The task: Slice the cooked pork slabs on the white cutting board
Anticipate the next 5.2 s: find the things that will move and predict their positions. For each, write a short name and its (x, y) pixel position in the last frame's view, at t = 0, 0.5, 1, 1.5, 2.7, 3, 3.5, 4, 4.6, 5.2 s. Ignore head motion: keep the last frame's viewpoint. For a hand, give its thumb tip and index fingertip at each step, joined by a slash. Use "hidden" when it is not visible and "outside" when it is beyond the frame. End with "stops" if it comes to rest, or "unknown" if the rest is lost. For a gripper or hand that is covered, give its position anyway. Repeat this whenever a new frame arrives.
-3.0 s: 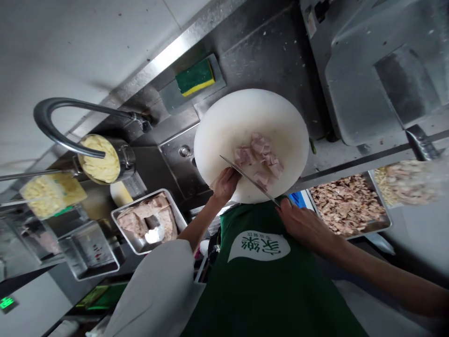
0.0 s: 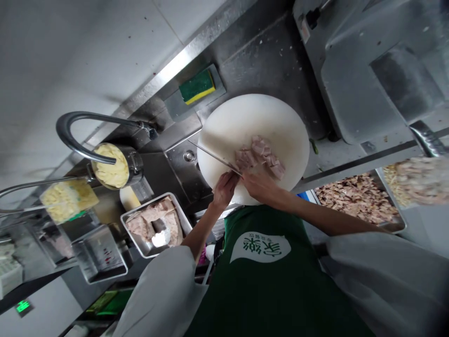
steel kitchen knife: hidden (224, 165) (242, 181) (224, 166) (239, 181) (237, 178) (227, 173) (214, 162) (211, 162) (235, 181)

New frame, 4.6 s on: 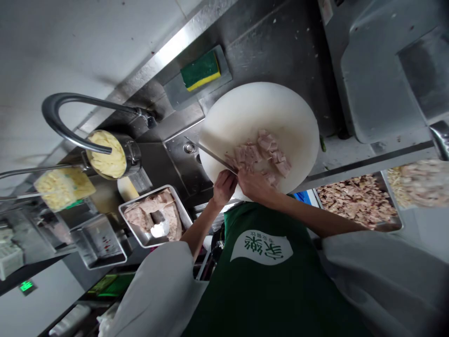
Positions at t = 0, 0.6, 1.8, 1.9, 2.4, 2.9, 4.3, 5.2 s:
steel kitchen knife: (215, 157) (239, 178) (233, 174) (232, 173) (234, 174) (221, 163) hidden (217, 154)
right hand: (244, 178)/(244, 177) (265, 201)/(267, 202) (265, 199)/(266, 199) (267, 199)/(267, 198) (260, 194)/(261, 192) (248, 181)/(250, 177) unknown

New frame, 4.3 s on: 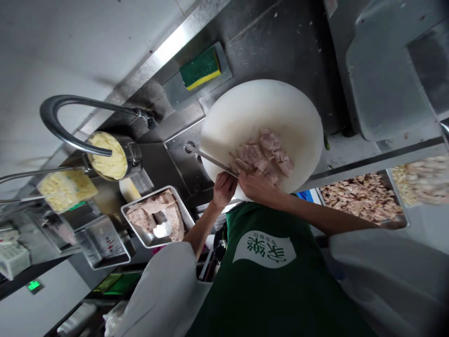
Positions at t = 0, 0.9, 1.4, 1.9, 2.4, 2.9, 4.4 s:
steel kitchen knife: hidden (218, 154) (243, 155) (269, 155) (268, 165) (253, 179) (247, 180)
cooked pork chunk: (230, 177) (231, 174) (211, 185) (237, 180) (240, 179) (241, 177) (238, 181)
left hand: (237, 180)/(238, 179) (236, 181)/(236, 175) (208, 186)/(205, 183) (238, 187)/(233, 177) (248, 180)/(248, 174) (246, 180)/(247, 177) (244, 181)/(243, 182)

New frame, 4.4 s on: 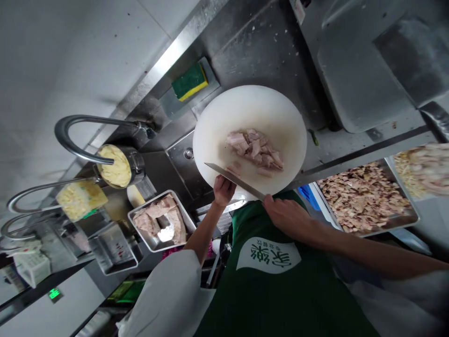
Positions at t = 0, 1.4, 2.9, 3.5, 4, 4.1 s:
steel kitchen knife: (236, 180) (215, 158) (229, 172) (228, 178) (213, 164) (218, 163)
right hand: (274, 207)/(271, 207) (241, 178)/(242, 176) (257, 196)/(260, 194) (265, 205)/(265, 206) (239, 181)/(241, 180) (245, 184)/(246, 182)

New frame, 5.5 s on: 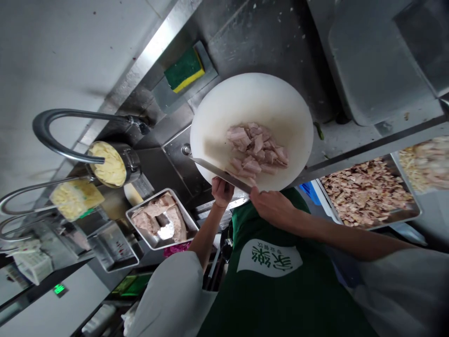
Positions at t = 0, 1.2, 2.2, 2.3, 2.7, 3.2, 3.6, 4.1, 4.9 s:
steel kitchen knife: (222, 175) (236, 182) (239, 185) (235, 181) (220, 170) (214, 168) (233, 149) (251, 158) (251, 180)
cooked pork chunk: (226, 183) (228, 181) (228, 182) (227, 179) (228, 179) (227, 180) (227, 182) (241, 174) (240, 174)
left hand: (232, 181)/(231, 180) (231, 181)/(230, 178) (230, 181)/(230, 178) (230, 181)/(230, 177) (229, 181)/(228, 178) (229, 182)/(228, 178) (231, 180)/(227, 178) (245, 182)/(235, 174) (245, 175)/(246, 173)
right hand: (266, 202)/(261, 199) (266, 206)/(265, 206) (270, 210)/(271, 212) (264, 204)/(263, 206) (252, 191)/(251, 185) (247, 189)/(247, 186) (258, 174)/(262, 173) (275, 186)/(279, 182) (278, 215)/(282, 216)

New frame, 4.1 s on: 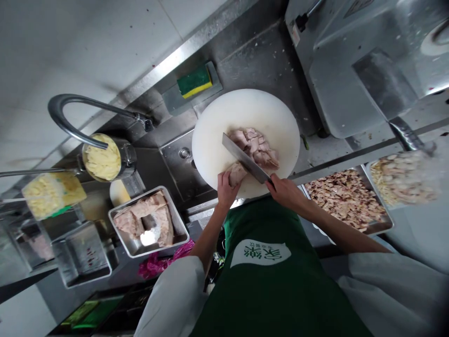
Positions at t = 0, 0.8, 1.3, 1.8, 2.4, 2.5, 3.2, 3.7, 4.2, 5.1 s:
steel kitchen knife: (246, 159) (245, 178) (240, 171) (250, 182) (234, 169) (241, 175) (246, 181) (232, 146) (240, 175) (221, 150)
left hand: (240, 182)/(231, 173) (240, 174)/(240, 173) (239, 174)/(238, 171) (239, 175)/(238, 173) (238, 174)/(237, 174) stops
right hand: (266, 185)/(270, 183) (269, 209)/(272, 212) (272, 207)/(271, 209) (271, 207)/(274, 210) (268, 201)/(265, 202) (269, 203)/(267, 205) (269, 205)/(270, 208) (255, 176)/(256, 176) (268, 204)/(267, 206) (245, 175)/(245, 175)

